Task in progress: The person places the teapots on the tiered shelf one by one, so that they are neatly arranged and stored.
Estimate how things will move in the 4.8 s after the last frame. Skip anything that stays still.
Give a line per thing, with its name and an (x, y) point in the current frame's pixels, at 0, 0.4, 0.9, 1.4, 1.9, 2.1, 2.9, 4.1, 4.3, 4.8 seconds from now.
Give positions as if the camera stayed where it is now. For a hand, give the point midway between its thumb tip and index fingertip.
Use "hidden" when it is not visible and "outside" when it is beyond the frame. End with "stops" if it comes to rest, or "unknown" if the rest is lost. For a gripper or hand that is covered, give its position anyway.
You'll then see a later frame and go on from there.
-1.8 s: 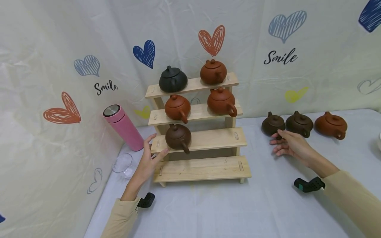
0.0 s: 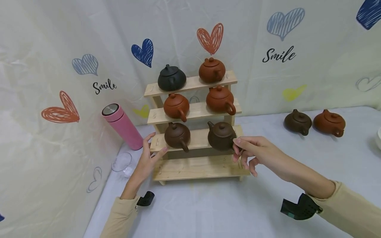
right hand: (241, 149) (239, 142) (232, 145) (230, 147) (233, 143) (236, 140) (229, 148) (279, 130) (307, 125) (313, 133)

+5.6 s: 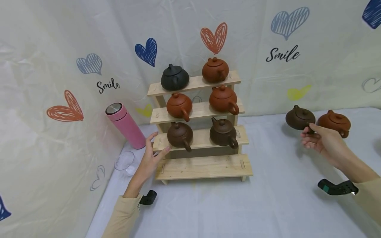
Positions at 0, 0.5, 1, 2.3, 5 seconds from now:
dark brown clay teapot: (300, 118) (277, 121) (214, 158) (184, 165) (183, 166)
right hand: (313, 128) (302, 138) (240, 173) (188, 181) unknown

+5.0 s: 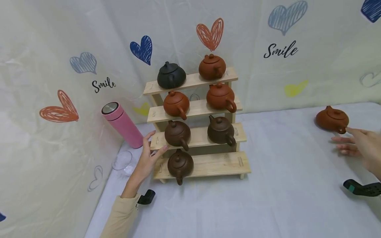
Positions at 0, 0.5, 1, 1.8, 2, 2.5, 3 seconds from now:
red clay teapot: (332, 119) (324, 118) (318, 118) (255, 164) (246, 165) (229, 163) hidden

